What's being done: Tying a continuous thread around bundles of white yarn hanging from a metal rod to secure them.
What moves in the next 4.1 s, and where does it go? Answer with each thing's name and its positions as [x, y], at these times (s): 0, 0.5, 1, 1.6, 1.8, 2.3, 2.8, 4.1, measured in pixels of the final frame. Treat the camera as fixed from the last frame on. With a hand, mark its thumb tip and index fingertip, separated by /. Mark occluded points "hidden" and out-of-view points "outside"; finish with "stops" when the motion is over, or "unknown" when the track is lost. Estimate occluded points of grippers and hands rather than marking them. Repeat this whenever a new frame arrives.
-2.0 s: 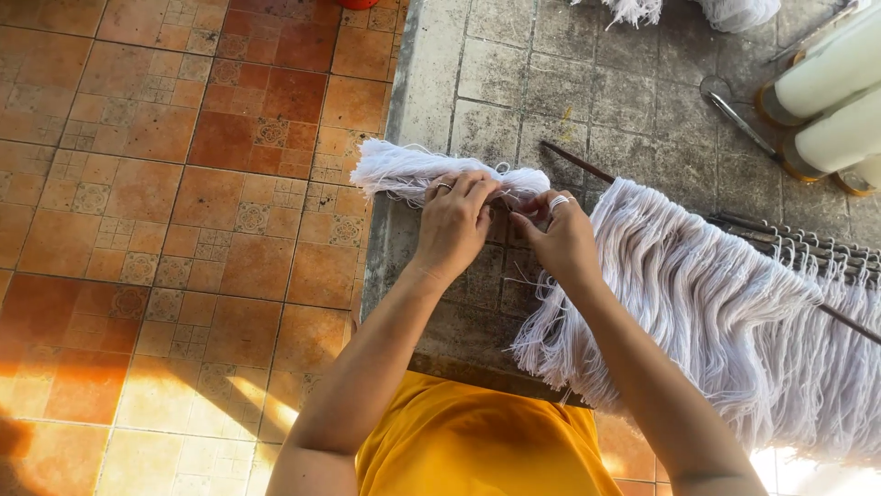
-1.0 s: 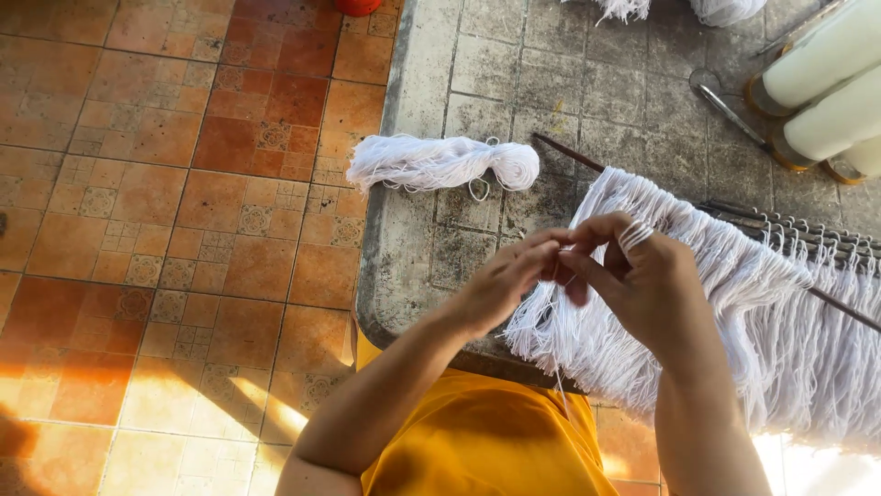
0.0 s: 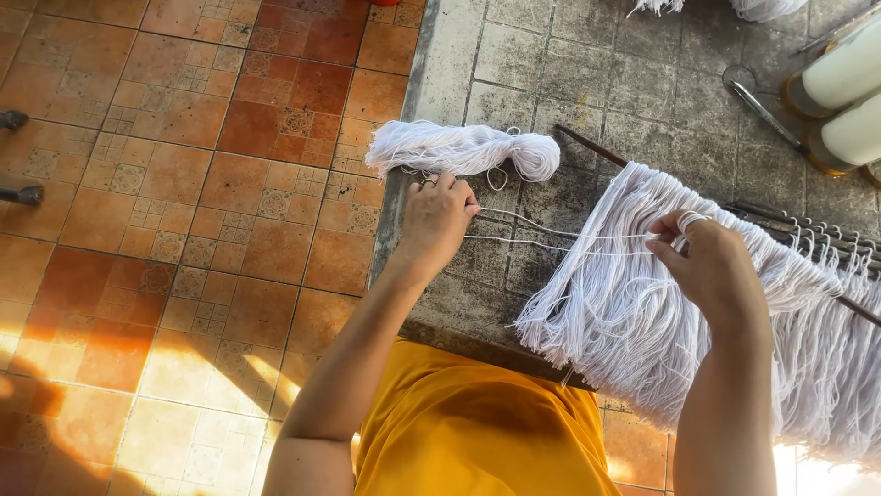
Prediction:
bunch of knotted white thread loops: [690, 219] [696, 220] [605, 231] [697, 214] [781, 225] [630, 221] [658, 242] [642, 237]
white thread strand: [557, 238] [548, 233] [514, 232] [586, 216] [585, 199] [581, 228] [551, 261] [596, 240]
left hand: [478, 209]/[471, 206] [449, 198]/[439, 200] [478, 226]/[467, 228] [555, 240]/[572, 250] [481, 206]/[492, 213] [573, 228]/[576, 224] [577, 261]/[576, 259] [581, 242]/[589, 235]
right hand: [653, 247]/[656, 239] [659, 244]/[665, 240] [554, 254]/[551, 237] [619, 198]/[634, 197] [720, 194]/[728, 199] [574, 240]/[574, 225] [569, 266]/[571, 251] [592, 252]/[595, 247]

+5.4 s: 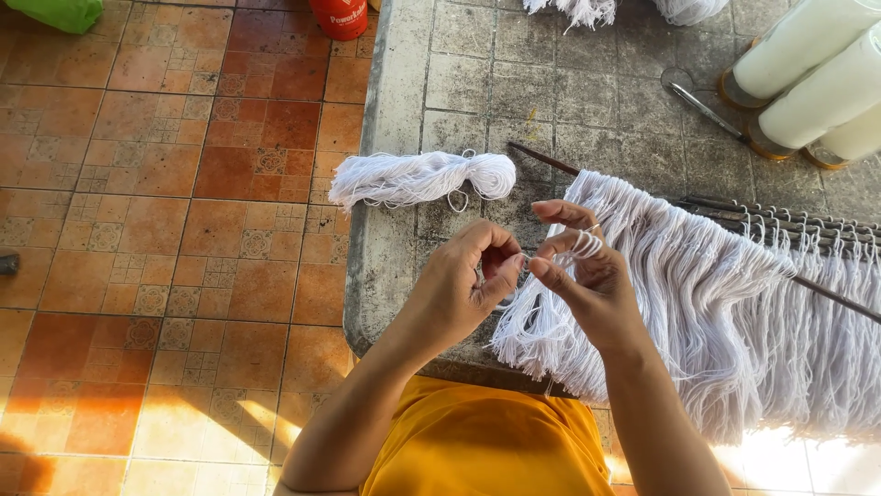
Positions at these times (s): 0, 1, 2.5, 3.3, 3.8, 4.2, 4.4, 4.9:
bunch of knotted white thread loops: [586, 244] [571, 259] [545, 193] [657, 216] [641, 227] [615, 234] [595, 242] [495, 268]
white thread strand: [524, 262] [543, 259] hidden hidden hidden hidden hidden hidden
white thread strand: hidden hidden [486, 203] [524, 246] [500, 263] [489, 262] [475, 263] [451, 278]
left hand: [518, 260]/[515, 262] [552, 264]/[544, 265] [452, 179]/[461, 177] [459, 268]/[476, 245] [407, 267]/[401, 262] [409, 285]/[398, 281] [406, 273]/[396, 263] [444, 272]/[438, 272]
right hand: [530, 263]/[533, 261] [593, 238]/[559, 259] [498, 214]/[503, 212] [606, 232]/[606, 229] [592, 244]/[632, 270] [567, 256]/[579, 251] [554, 266]/[590, 290] [455, 289]/[449, 281]

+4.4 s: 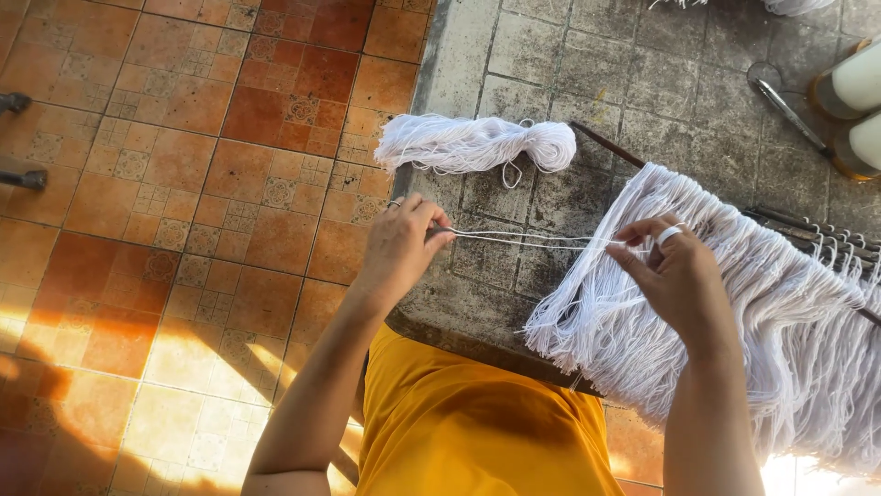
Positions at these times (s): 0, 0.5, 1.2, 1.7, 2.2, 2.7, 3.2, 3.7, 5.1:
bunch of knotted white thread loops: [669, 236] [563, 248] [753, 240] [647, 237] [694, 284] [674, 264] [661, 268] [641, 262] [663, 254]
white thread strand: [530, 240] [513, 252] [592, 222] [562, 246] [543, 313] [552, 307] [601, 271] [599, 267] [605, 260]
left hand: [452, 241]/[444, 229] [507, 245]/[499, 244] [491, 220]/[486, 219] [547, 264]/[545, 267] [580, 267]/[591, 270] [609, 368]/[604, 371] [593, 262]/[590, 257] [598, 264]/[598, 264] [596, 249]/[582, 256]
right hand: [616, 255]/[655, 285] [515, 264]/[510, 255] [702, 223]/[710, 230] [573, 234]/[573, 231] [599, 289]/[605, 275] [598, 258]/[607, 255] [592, 279]/[601, 274] [613, 258]/[597, 265] [621, 266]/[616, 271]

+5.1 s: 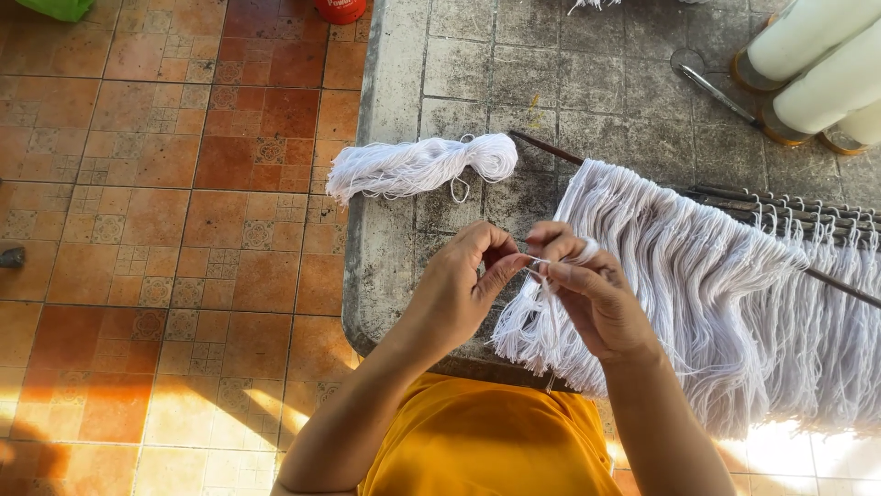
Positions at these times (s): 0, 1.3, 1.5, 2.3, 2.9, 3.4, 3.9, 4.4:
bunch of knotted white thread loops: [586, 251] [583, 231] [559, 216] [630, 396] [672, 206] [691, 238] [543, 251] [756, 248]
white thread strand: hidden hidden hidden [483, 225] [532, 235] [544, 228] [496, 256] [565, 234]
left hand: [521, 256]/[513, 264] [493, 244]/[503, 269] [447, 164]/[446, 178] [444, 165]/[463, 153] [476, 248]/[494, 229] [420, 239]/[418, 234] [487, 262]/[477, 262] [462, 260]/[481, 272]
right hand: [550, 268]/[548, 273] [679, 186]/[664, 193] [595, 178]/[596, 181] [532, 299]/[519, 288] [626, 199]/[623, 215] [663, 206]/[665, 224] [496, 278]/[494, 248] [682, 201]/[693, 215]

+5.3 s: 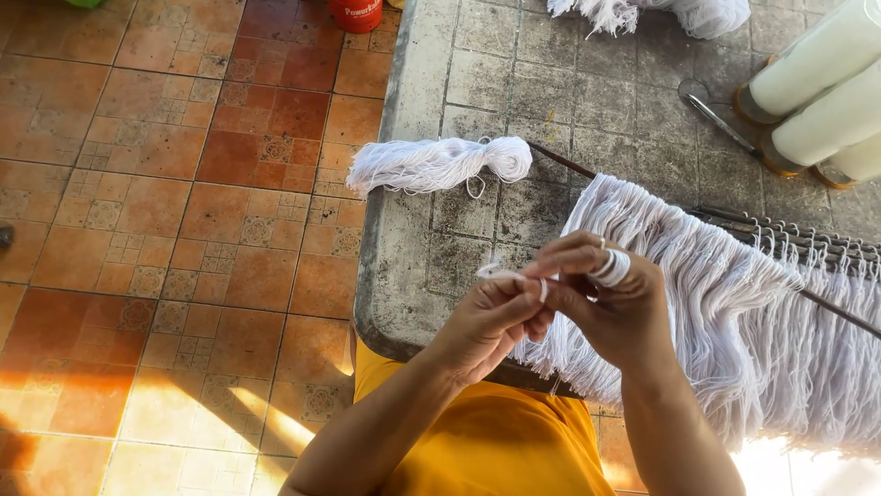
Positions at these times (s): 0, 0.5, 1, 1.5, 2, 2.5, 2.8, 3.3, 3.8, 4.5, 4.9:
bunch of knotted white thread loops: [613, 267] [624, 263] [618, 267] [602, 258] [607, 267] [601, 254] [586, 258] [582, 263] [590, 246] [624, 159] [536, 153]
white thread strand: [515, 277] [522, 290] [561, 268] [563, 271] [541, 257] [554, 262] [563, 262] [565, 253] hidden hidden hidden
left hand: [540, 300]/[540, 308] [548, 272]/[554, 258] [548, 267]/[543, 268] [563, 268]/[561, 270] [515, 246]/[521, 256] [550, 255]/[548, 260] [561, 249]/[562, 244] [567, 244]/[570, 238] [559, 259]/[546, 252] [469, 175]/[473, 172] [465, 175]/[479, 160]
right hand: [524, 284]/[524, 276] [560, 270]/[563, 265] [558, 277]/[564, 272] [575, 261]/[564, 271] [572, 261]/[559, 278] [549, 272]/[548, 269] [542, 276]/[557, 275] [570, 271]/[553, 291] [628, 225]/[575, 197] [579, 167]/[577, 169] [506, 171]/[512, 163]

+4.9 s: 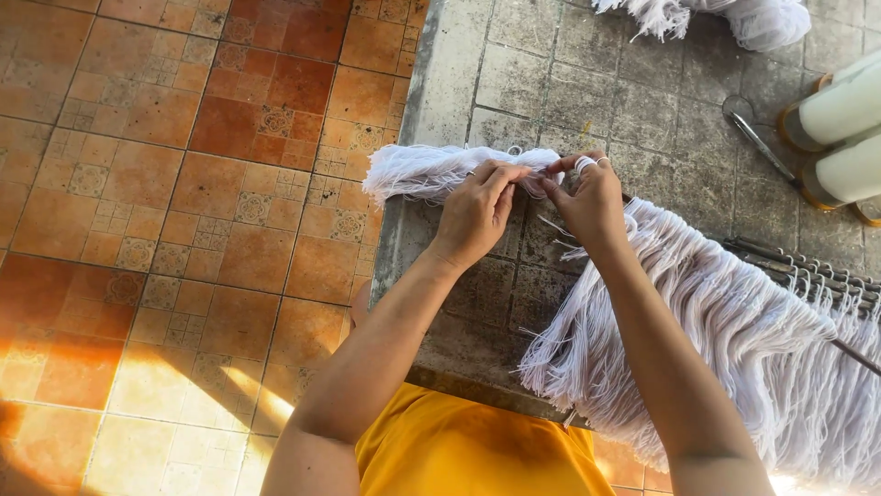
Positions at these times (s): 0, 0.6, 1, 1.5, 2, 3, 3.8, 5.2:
bunch of knotted white thread loops: [584, 165] [589, 189] [602, 264] [704, 342] [755, 288] [616, 312] [778, 314] [695, 349]
white thread strand: hidden [535, 198] [539, 236] [556, 412] [589, 287] [537, 296] [585, 290] [569, 369]
left hand: [510, 188]/[527, 173] [511, 188]/[525, 175] [502, 190]/[527, 179] [587, 264]/[624, 249] [480, 279]/[493, 276] [509, 300]/[496, 306] [493, 274]/[490, 278] [623, 347]/[652, 344]
right hand: [548, 182]/[555, 172] [544, 200]/[549, 198] [560, 288]/[556, 284] [633, 356]/[635, 342] [702, 279]/[709, 289] [562, 332]/[564, 312] [726, 288]/[731, 300] [613, 354]/[614, 337]

